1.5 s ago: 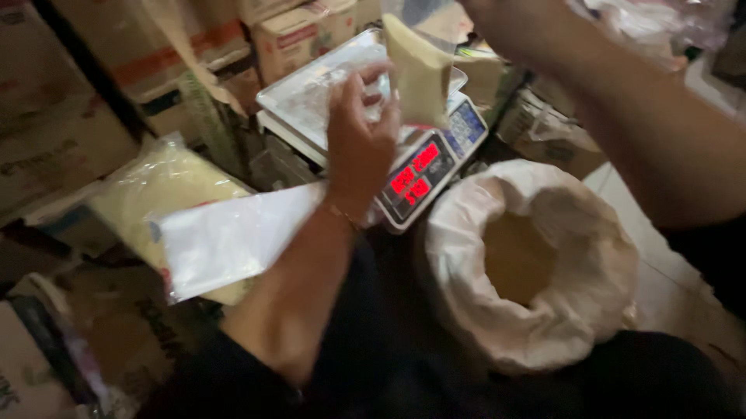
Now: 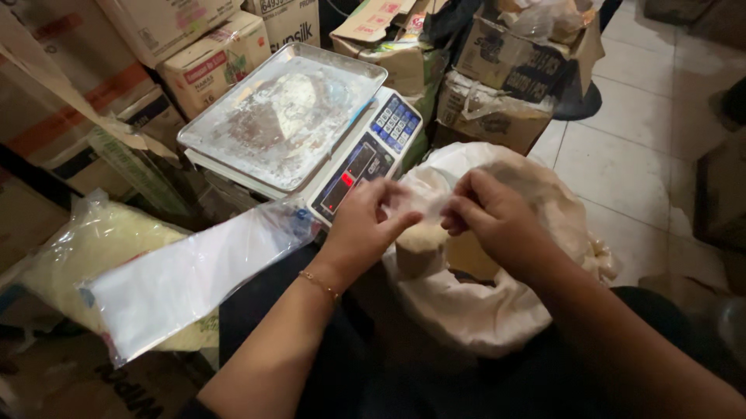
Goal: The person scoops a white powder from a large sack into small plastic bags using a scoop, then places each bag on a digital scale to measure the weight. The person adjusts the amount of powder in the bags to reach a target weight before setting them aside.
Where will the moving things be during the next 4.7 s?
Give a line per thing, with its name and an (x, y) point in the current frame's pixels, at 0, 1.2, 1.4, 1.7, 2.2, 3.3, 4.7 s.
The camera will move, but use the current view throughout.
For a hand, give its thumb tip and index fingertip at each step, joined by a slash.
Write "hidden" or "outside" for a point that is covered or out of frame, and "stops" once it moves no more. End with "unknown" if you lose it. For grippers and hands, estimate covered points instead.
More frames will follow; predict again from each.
small clear plastic bag of powder: (420, 239) (411, 284) (426, 274) (433, 268) (450, 263) (454, 245) (451, 223)
left hand: (417, 210)/(402, 201) (453, 252)/(454, 227) (456, 251)/(462, 250) (445, 217)/(462, 220) (488, 203)/(490, 216) (466, 182)/(471, 183) (454, 198)/(447, 190)
right hand: (453, 202)/(456, 208) (411, 245)/(416, 241) (447, 226)/(447, 230) (467, 207)/(463, 196) (441, 241)/(442, 219) (450, 200)/(441, 193) (482, 196)/(476, 215)

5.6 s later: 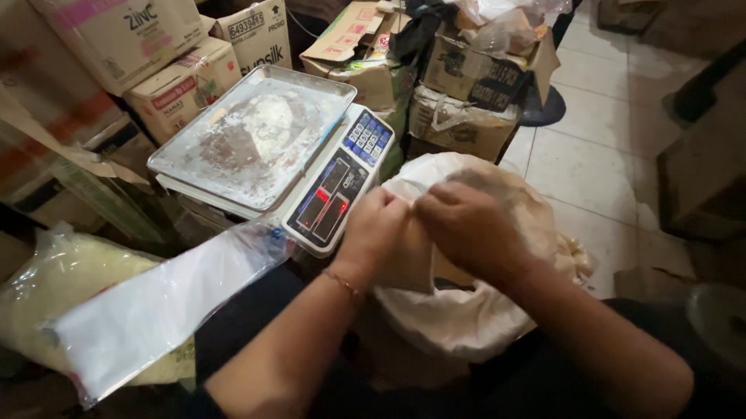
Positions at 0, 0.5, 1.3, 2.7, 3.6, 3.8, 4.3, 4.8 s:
small clear plastic bag of powder: (410, 256) (404, 269) (420, 277) (414, 280) (450, 273) (457, 265) (617, 235) hidden
left hand: (405, 202)/(406, 206) (405, 240)/(404, 237) (423, 249)/(414, 232) (419, 251)/(427, 252) (419, 228)/(434, 227) (429, 232)/(427, 223) (389, 300)/(388, 292) (394, 302)/(392, 292)
right hand: (427, 216)/(429, 212) (414, 244)/(413, 231) (432, 253)/(428, 247) (430, 234)/(437, 231) (475, 264)/(460, 257) (463, 274)/(454, 263) (614, 225)/(626, 237) (622, 231)/(626, 240)

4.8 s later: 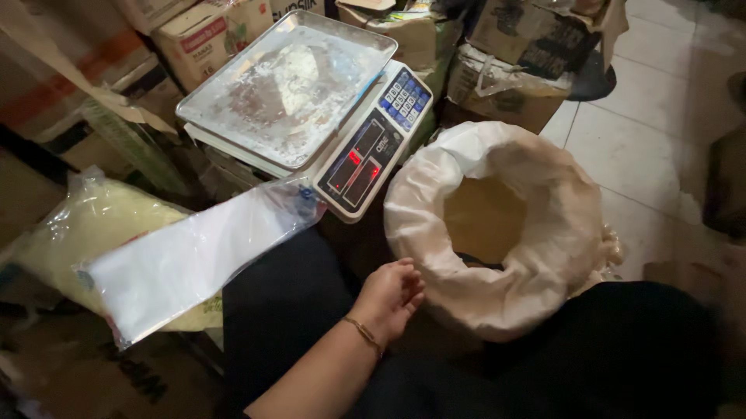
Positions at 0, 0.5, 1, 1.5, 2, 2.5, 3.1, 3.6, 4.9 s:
small clear plastic bag of powder: hidden hidden hidden hidden (338, 176) (456, 179) (438, 237) (429, 232) (437, 213)
left hand: (412, 271)/(410, 261) (408, 262)/(408, 254) (415, 266)/(416, 255) (417, 266)/(419, 255) (356, 205)/(381, 201) (371, 184)/(375, 181) (425, 206)/(439, 215) (426, 189)/(449, 221) (426, 196)/(424, 204)
right hand: (661, 215)/(662, 224) (443, 163)/(430, 158) (289, 203)/(311, 208) (296, 201)/(301, 206) (410, 145)/(409, 147) (529, 164)/(530, 161) (422, 228)/(428, 217) (430, 228)/(435, 206) (441, 216)/(438, 173)

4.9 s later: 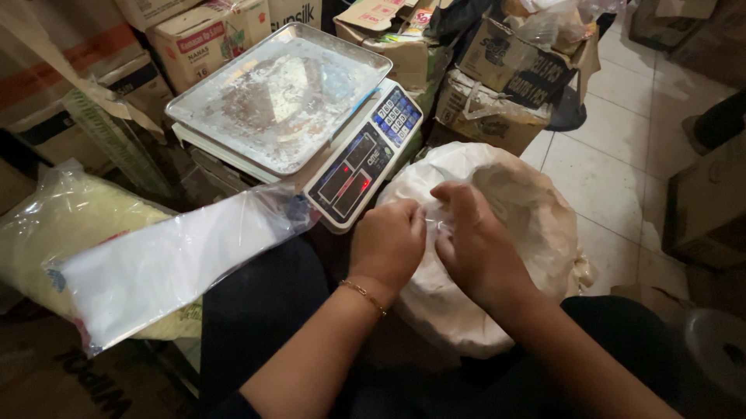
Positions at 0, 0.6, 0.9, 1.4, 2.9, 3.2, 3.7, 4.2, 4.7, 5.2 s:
small clear plastic bag of powder: (434, 227) (425, 224) (419, 230) (464, 210) (415, 267) (419, 275) (424, 259) (428, 249) (424, 245) (418, 249)
left hand: (423, 210)/(420, 218) (423, 217)/(428, 194) (406, 210)/(413, 187) (456, 228)/(463, 228) (372, 251)/(393, 249) (374, 253)/(395, 252) (378, 245)/(399, 241) (377, 241)/(397, 236) stops
right hand: (439, 230)/(439, 189) (434, 220)/(437, 201) (447, 244)/(422, 232) (470, 212)/(465, 233) (505, 231)/(497, 227) (437, 255)/(438, 250) (408, 249)/(409, 244) (470, 229)/(473, 222) (464, 247)/(465, 239) (423, 264)/(419, 254)

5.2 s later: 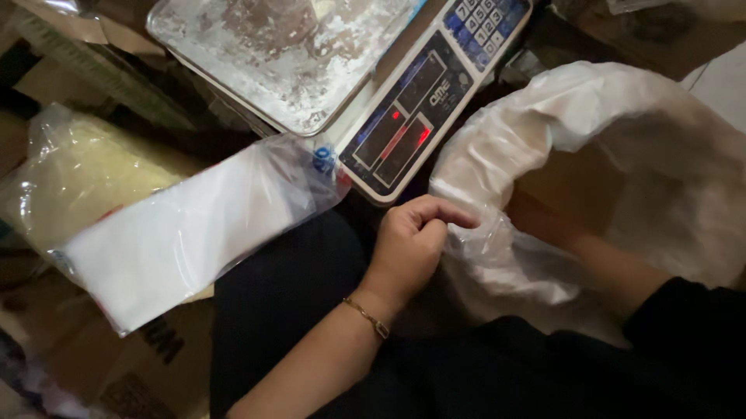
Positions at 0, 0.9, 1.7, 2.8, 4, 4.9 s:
small clear plastic bag of powder: (501, 250) (558, 245) (578, 227) (584, 227) (613, 219) outside
translucent plastic scoop: hidden (628, 206) outside outside hidden hidden
left hand: (440, 226)/(471, 220) (521, 211)/(538, 201) (580, 199)/(587, 187) (588, 188)/(589, 186) (660, 112)/(671, 97) (637, 229)/(650, 215)
right hand: (490, 219)/(486, 203) (682, 263)/(680, 202) outside outside (703, 206)/(697, 188) outside

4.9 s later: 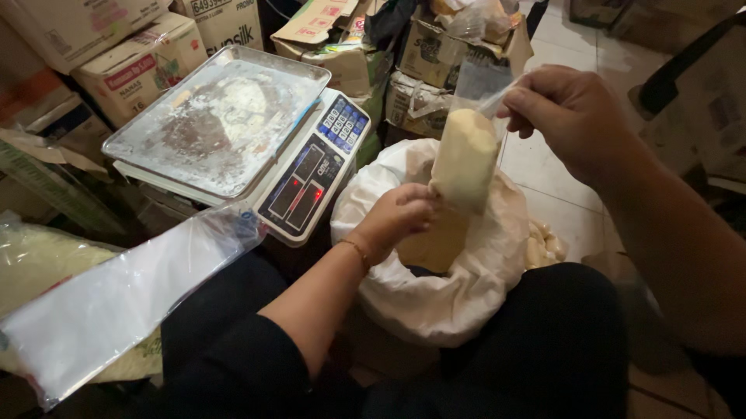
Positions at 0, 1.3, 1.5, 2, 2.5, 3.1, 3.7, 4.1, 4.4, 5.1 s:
small clear plastic bag of powder: (466, 154) (462, 163) (451, 191) (480, 244) (489, 259) (498, 261) (474, 241) (455, 197) (444, 188) (219, 102)
left hand: (430, 208)/(437, 201) (439, 182)/(443, 171) (464, 177)/(466, 152) (470, 195)/(482, 204) (470, 207)/(483, 212) (472, 210)/(490, 218) (486, 280)/(486, 258) (462, 233)/(439, 202) (442, 228)/(440, 190) (202, 117)/(199, 89)
right hand: (511, 98)/(506, 112) (502, 101)/(499, 116) (488, 120)/(485, 135) (457, 164)/(453, 175) (456, 188)/(449, 194) (458, 188)/(445, 192) (513, 186)/(506, 201) (508, 206)/(506, 190) (457, 145)/(467, 156) (255, 24)/(255, 35)

